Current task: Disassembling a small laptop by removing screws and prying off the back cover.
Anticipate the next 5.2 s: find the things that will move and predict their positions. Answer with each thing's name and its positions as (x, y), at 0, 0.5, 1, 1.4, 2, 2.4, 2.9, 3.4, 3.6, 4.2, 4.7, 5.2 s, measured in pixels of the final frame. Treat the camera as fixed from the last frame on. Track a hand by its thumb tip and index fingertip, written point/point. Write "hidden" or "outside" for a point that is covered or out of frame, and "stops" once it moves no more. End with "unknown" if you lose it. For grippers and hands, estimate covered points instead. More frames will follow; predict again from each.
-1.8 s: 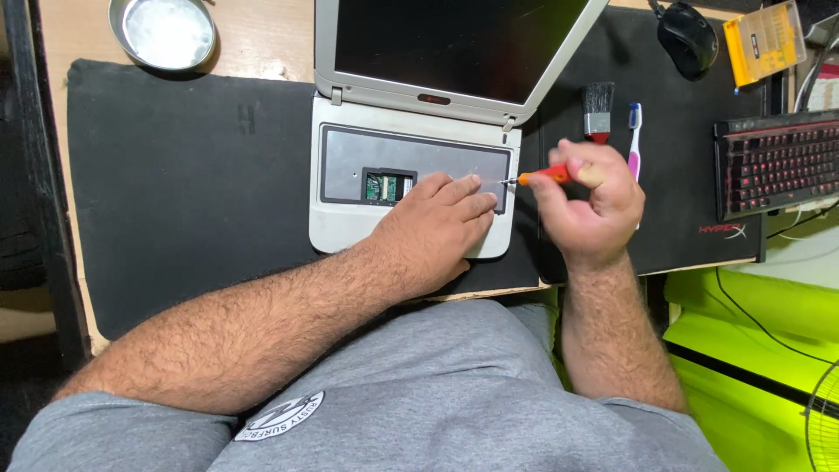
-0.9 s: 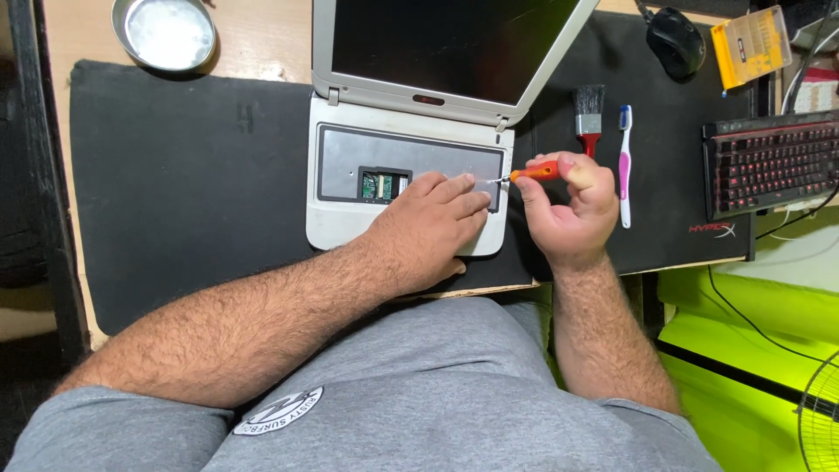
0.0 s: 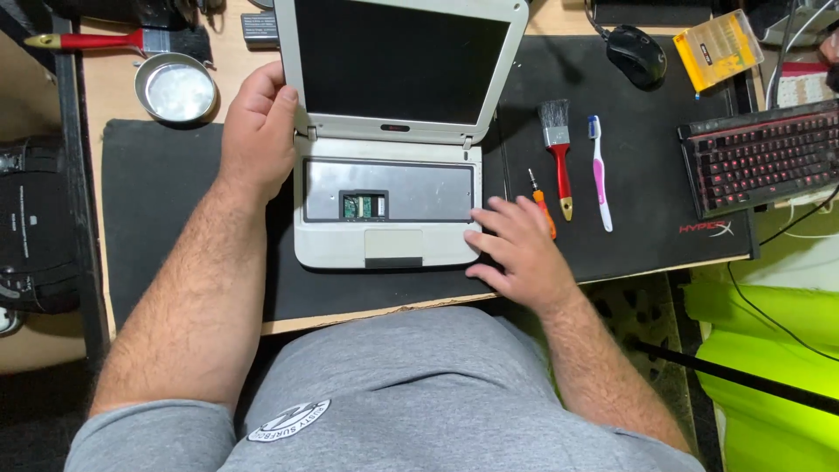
small white and dark gray laptop: (391, 147) (388, 184) (391, 205) (398, 182) (386, 197) (382, 208) (404, 171) (370, 197) (376, 193) (367, 195) (366, 196) (360, 192)
orange and red screwdriver: (541, 205) (541, 205) (541, 205) (541, 205) (541, 205) (541, 205) (541, 205) (541, 205) (541, 205) (542, 210) (591, 28) (559, 49)
left hand: (290, 89)/(306, 70) (275, 120)/(300, 110) (284, 173)/(302, 167) (293, 181)/(303, 189) (305, 204)/(300, 215) (288, 174)/(296, 169) (328, 173)/(328, 132) (336, 138)/(346, 108) (339, 129)/(346, 106) (344, 141)/(346, 112) (348, 147)/(347, 130) (374, 178)/(371, 176)
right hand: (466, 272)/(466, 237) (479, 321)/(477, 280) (538, 301)/(512, 249) (533, 135)/(517, 123) (461, 147)/(469, 135) (446, 223)/(435, 175) (439, 256)/(450, 211) (444, 244)/(468, 176) (439, 238)/(463, 172) (541, 237)/(547, 195) (608, 25)/(621, 2) (570, 40)/(580, 24)

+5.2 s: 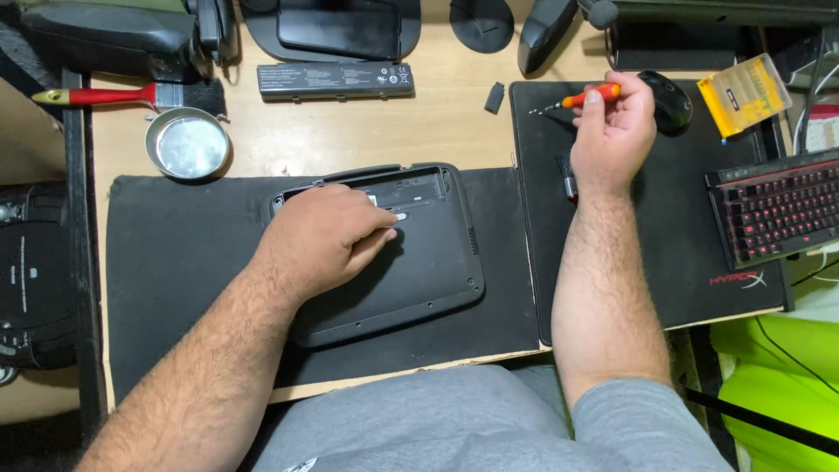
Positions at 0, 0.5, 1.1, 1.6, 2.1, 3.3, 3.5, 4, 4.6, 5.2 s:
orange and red screwdriver: (585, 98) (575, 121) (466, 180) (463, 187) (465, 195) (457, 229) (459, 239) (461, 305) (448, 308) (446, 306)
tiny silver screw: (532, 113) (508, 138) (404, 214) (399, 212) (395, 216) (397, 242) (397, 248) hidden hidden hidden
left hand: (391, 234)/(387, 230) (390, 222)/(398, 196) (402, 220)/(405, 211) (393, 212)/(405, 208) (395, 214)/(397, 214) (406, 236)/(401, 238) (415, 256)/(408, 230) (395, 219)/(392, 217) (403, 224)/(397, 217) (405, 227)/(396, 217)
right hand: (597, 91)/(608, 75) (599, 115)/(613, 97) (493, 169)/(498, 148) (490, 179)/(498, 157) (491, 195)/(503, 171) (467, 242)/(492, 215) (466, 250)/(489, 226) (465, 313)/(478, 298) (464, 322)/(460, 310) (459, 316)/(455, 308)

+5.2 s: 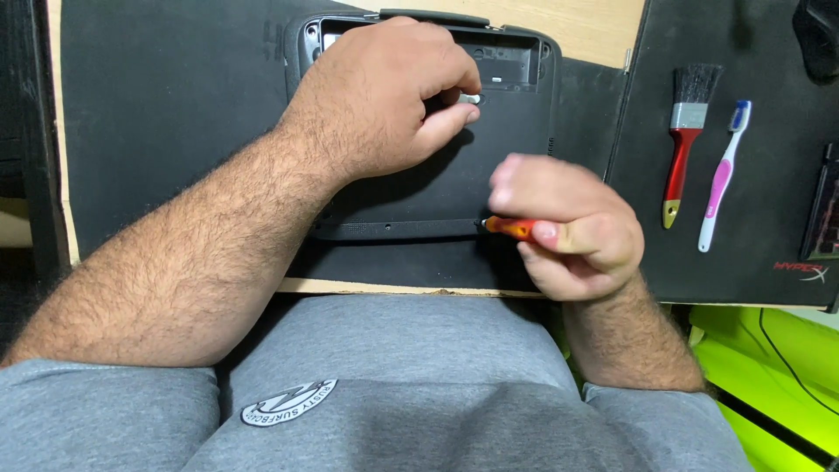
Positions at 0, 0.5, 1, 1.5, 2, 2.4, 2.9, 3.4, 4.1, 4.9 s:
orange and red screwdriver: (514, 228) (520, 218) (515, 231) (518, 229) (518, 231) (511, 235) (515, 238) (518, 236) (527, 222) (602, 12)
left hand: (471, 113)/(463, 96) (471, 115)/(462, 96) (471, 115)/(463, 98) (472, 116)/(465, 97) (471, 117)/(462, 98) (469, 117)/(461, 98) (470, 117)/(461, 98) (470, 117)/(464, 98) (470, 116)/(460, 98) (413, 44)/(426, 18)
right hand: (524, 244)/(533, 234) (503, 252)/(545, 219) (492, 256)/(540, 242) (498, 245)/(546, 243) (518, 247)/(539, 241) (489, 256)/(529, 250) (505, 252)/(526, 249) (495, 264)/(542, 243) (514, 229)/(559, 219) (605, 8)/outside

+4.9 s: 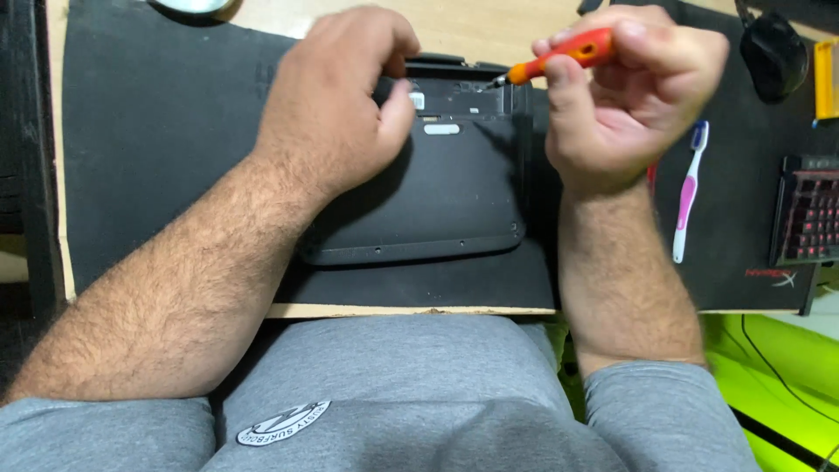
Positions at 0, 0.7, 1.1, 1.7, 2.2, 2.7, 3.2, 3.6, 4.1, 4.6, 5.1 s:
orange and red screwdriver: (557, 59) (498, 65) (498, 69) (496, 91) (501, 91) (495, 98) (496, 76) (490, 76) (486, 76) (483, 71) (488, 67)
tiny silver screw: (481, 89) (442, 92) (442, 94) (426, 109) (429, 112) (425, 115) (443, 94) (440, 96) hidden hidden hidden
left hand: (394, 84)/(405, 62) (368, 74)/(385, 61) (386, 79)/(389, 70) (430, 114)/(428, 113) (431, 116)/(425, 123) (434, 128)/(428, 118) (399, 91)/(406, 60) (400, 93)/(403, 68) (405, 97)/(403, 71) stops
right hand: (560, 55)/(630, 40) (501, 69)/(549, 48) (500, 72)/(550, 50) (518, 104)/(577, 80) (522, 104)/(578, 83) (504, 115)/(566, 92) (498, 81)/(541, 59) (493, 82)/(535, 59) (475, 90)/(513, 66) (484, 82)/(504, 61) (455, 73)/(510, 68)

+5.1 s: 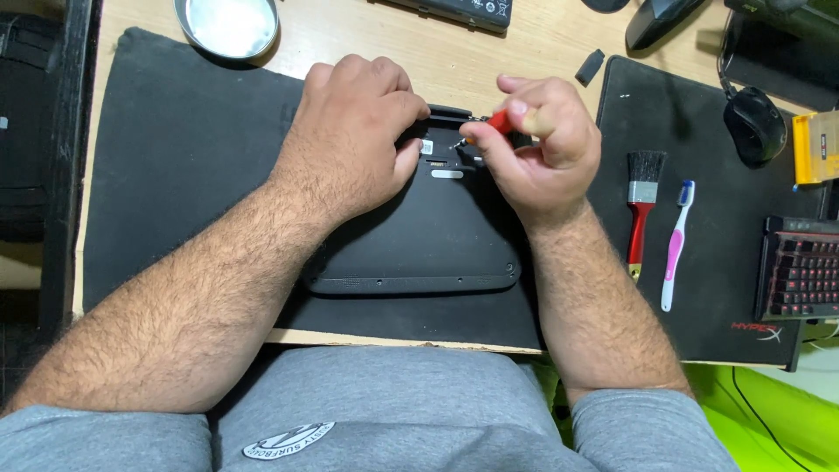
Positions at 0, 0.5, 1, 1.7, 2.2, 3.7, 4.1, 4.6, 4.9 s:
left hand: (417, 144)/(421, 119) (420, 145)/(421, 116) (415, 138)/(415, 112) (385, 116)/(394, 100) (379, 111)/(393, 96) (378, 112)/(394, 103) (383, 118)/(398, 109) stops
right hand: (464, 126)/(514, 127) (470, 129)/(510, 131) (482, 121)/(502, 115) (464, 127)/(492, 117) (473, 116)/(496, 104) (495, 112)/(507, 112) (513, 169)/(479, 135) (501, 181)/(461, 154) (495, 184)/(460, 158)

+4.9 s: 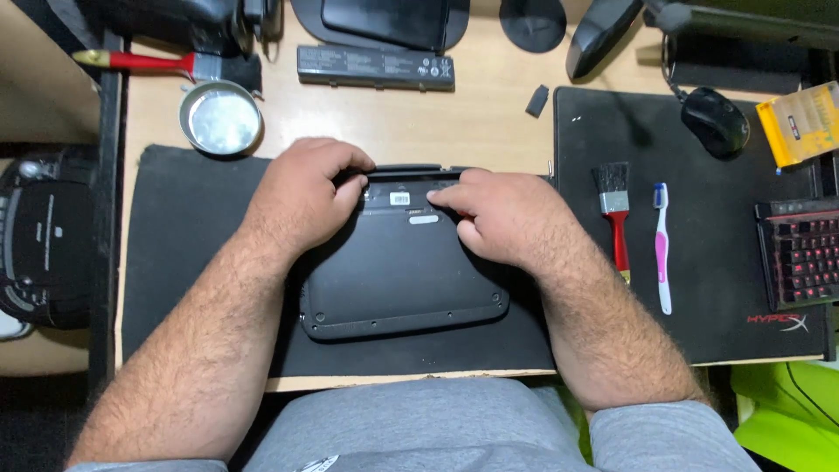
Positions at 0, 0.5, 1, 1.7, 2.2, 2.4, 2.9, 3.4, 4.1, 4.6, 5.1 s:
small white and dark gray laptop: (402, 250) (410, 253) (409, 254) (408, 254) (408, 255) (408, 255) (408, 255) (408, 255) (407, 250) (386, 259) (386, 259)
orange and red screwdriver: hidden (546, 142) (649, 92) (659, 89) (654, 87) (638, 90) (626, 93) (624, 94) (570, 147) (481, 150) (470, 153)
tiny silver screw: hidden hidden hidden hidden hidden hidden (571, 118) (570, 119) (484, 182) (410, 169) (396, 175)
left hand: (361, 177)/(368, 166) (365, 173)/(374, 166) (365, 183)/(371, 170) (363, 181)/(373, 169) (364, 181)/(373, 170) (365, 181)/(372, 169) (365, 182)/(372, 170) (365, 183)/(373, 169) (379, 181)/(379, 167) (396, 191)/(390, 166) (392, 177)/(397, 169)
right hand: (465, 218)/(432, 200) (548, 161)/(524, 134) (649, 86)/(680, 48) (661, 83)/(698, 51) (658, 84)/(694, 54) (640, 86)/(669, 60) (628, 89)/(652, 60) (627, 92)/(648, 64) (585, 139)/(625, 110) (509, 143)/(530, 118) (495, 149)/(519, 125)

